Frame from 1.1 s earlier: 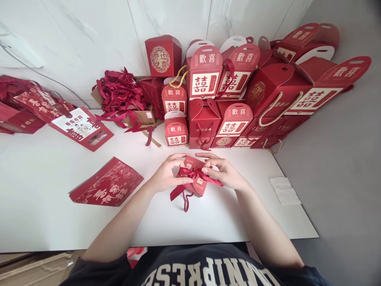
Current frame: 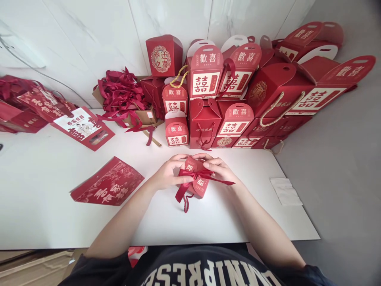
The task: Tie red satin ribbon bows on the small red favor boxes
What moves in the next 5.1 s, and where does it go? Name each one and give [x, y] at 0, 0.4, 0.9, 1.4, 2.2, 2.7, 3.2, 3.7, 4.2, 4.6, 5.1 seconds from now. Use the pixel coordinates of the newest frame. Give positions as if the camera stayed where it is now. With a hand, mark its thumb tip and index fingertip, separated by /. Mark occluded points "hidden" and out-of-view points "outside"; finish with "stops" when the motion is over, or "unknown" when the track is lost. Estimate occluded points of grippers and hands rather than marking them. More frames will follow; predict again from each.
small red favor box with satin bow: [195, 176] [196, 178] [195, 180] [192, 177] [192, 176] [192, 178] [191, 179] [190, 178] [185, 174] [145, 140] [76, 136]
left hand: [193, 178]/[191, 175] [200, 174]/[183, 179] [200, 183]/[194, 174] [195, 181]/[185, 172] [189, 164]/[178, 177] [189, 169]/[181, 175] [189, 182]/[183, 175] [187, 183]/[179, 176] [184, 190]/[174, 155] [122, 160]/[99, 119] unknown
right hand: [204, 164]/[207, 177] [204, 164]/[206, 174] [202, 162]/[200, 170] [202, 166]/[211, 173] [206, 171]/[212, 179] [212, 183]/[222, 191] [202, 169]/[205, 175] [202, 172]/[208, 179] [220, 153]/[211, 155] [217, 156]/[213, 160] [208, 161]/[206, 166]

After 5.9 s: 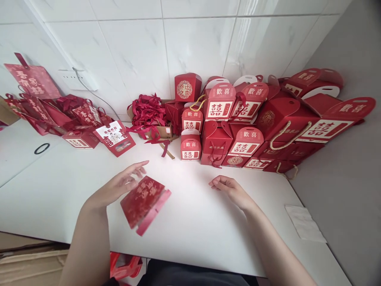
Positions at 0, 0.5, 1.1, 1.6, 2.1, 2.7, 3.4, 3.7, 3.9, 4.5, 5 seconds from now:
red floral paper gift bag: [145, 203] [167, 216] [195, 183] [195, 174] [199, 172] [192, 168] [184, 160] [183, 157] [186, 164] [191, 172] [197, 184]
round cartoon decoration card: hidden hidden hidden hidden [194, 170] hidden hidden hidden hidden [195, 173] [207, 163]
left hand: [142, 180]/[149, 163] [173, 193]/[174, 193] [195, 168]/[193, 161] [188, 165]/[196, 164] [181, 164]/[187, 162] [178, 159]/[180, 163] [169, 157]/[177, 152] [169, 156]/[178, 149] [179, 164]/[187, 158] [182, 161]/[186, 161] [183, 165]/[184, 170]
right hand: [214, 181]/[212, 186] [188, 217]/[195, 219] [205, 163]/[197, 164] [205, 171]/[205, 176] [227, 186]/[222, 194] [209, 166]/[206, 167] [209, 177]/[203, 181] [205, 174]/[196, 172] [190, 184]/[182, 180] [201, 181]/[192, 174] [222, 155]/[222, 147]

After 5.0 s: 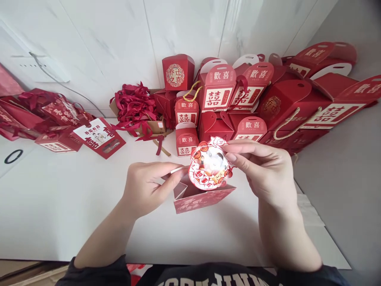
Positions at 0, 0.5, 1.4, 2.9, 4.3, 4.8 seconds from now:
red floral paper gift bag: [201, 195] [204, 202] [201, 198] [189, 177] [185, 180] [185, 179]
red handle strap: hidden hidden hidden hidden [147, 148] [137, 143]
left hand: [181, 171]/[183, 176] [187, 172]/[186, 181] [186, 168]/[185, 177] [177, 169]/[189, 167] [150, 149]/[144, 145] [140, 142]/[137, 137]
right hand: [227, 156]/[227, 147] [227, 156]/[224, 149] [226, 162]/[218, 157] [199, 167]/[194, 170] [198, 176]/[193, 179] [195, 177]/[192, 179]

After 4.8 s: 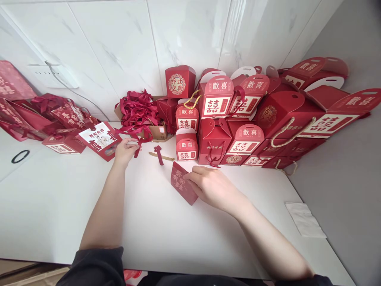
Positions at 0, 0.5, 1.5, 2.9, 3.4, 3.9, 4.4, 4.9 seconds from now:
red floral paper gift bag: [183, 184] [189, 190] [196, 186] stops
red handle strap: [139, 146] [189, 158] [195, 165] [183, 158] [182, 160] [181, 176] [181, 188] [178, 178]
left hand: [142, 146]/[139, 141] [188, 174]/[193, 157] [194, 179]/[199, 164] [198, 169]/[198, 168] [197, 171]/[202, 166] [198, 173]/[196, 170] [199, 176]/[199, 174] [197, 175]/[198, 174]
right hand: [193, 182]/[190, 184] [195, 183]/[191, 191] [215, 164]/[215, 165] [203, 167]/[202, 167] [206, 171]/[201, 165] [204, 171]/[202, 172] [205, 175]/[203, 177] [204, 174]/[201, 175]

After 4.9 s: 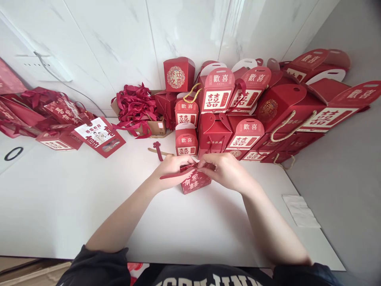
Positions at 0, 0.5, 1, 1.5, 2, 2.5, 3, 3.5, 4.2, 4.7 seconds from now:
red handle strap: [178, 173] [192, 152] [181, 152] [181, 154] [184, 183] [197, 190] [199, 186] [179, 182] [179, 178] [177, 161]
left hand: [197, 170]/[198, 169] [195, 165]/[195, 164] [193, 163]/[194, 162] [191, 165]/[194, 162] [191, 166]/[195, 164] [191, 168]/[192, 167] [191, 169]/[194, 169] [191, 169]/[192, 170] [194, 170]/[191, 166] [196, 166]/[194, 163]
right hand: [204, 168]/[201, 170] [201, 163]/[199, 165] [202, 164]/[198, 164] [197, 163]/[197, 165] [199, 165]/[195, 165] [202, 166]/[198, 169] [202, 168]/[199, 170] [199, 169]/[197, 169] [201, 169]/[198, 170] [199, 162]/[199, 164]

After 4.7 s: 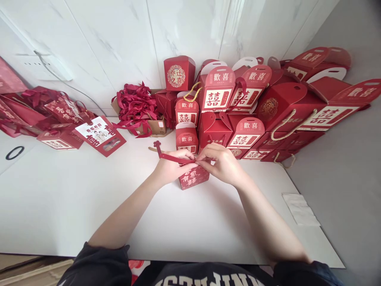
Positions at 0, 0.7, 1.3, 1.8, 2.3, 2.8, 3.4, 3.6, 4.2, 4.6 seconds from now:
red floral paper gift bag: [193, 176] [201, 182] [197, 187] [197, 186] [197, 184] [196, 184] [195, 186] stops
red handle strap: [177, 160] [195, 164] [199, 169] [196, 169] [199, 170] [200, 169] [195, 168] stops
left hand: [196, 164]/[194, 161] [202, 176]/[202, 176] [199, 182]/[195, 176] [197, 181]/[191, 174] [198, 179]/[192, 171] [197, 179]/[192, 174] [195, 179]/[191, 174] stops
right hand: [200, 161]/[199, 162] [205, 159]/[194, 158] [207, 166]/[204, 168] [203, 167]/[199, 172] [204, 168]/[201, 174] [204, 169]/[200, 173] [202, 169]/[197, 173] [204, 168]/[199, 172] [207, 171]/[196, 176] [203, 172]/[198, 177]

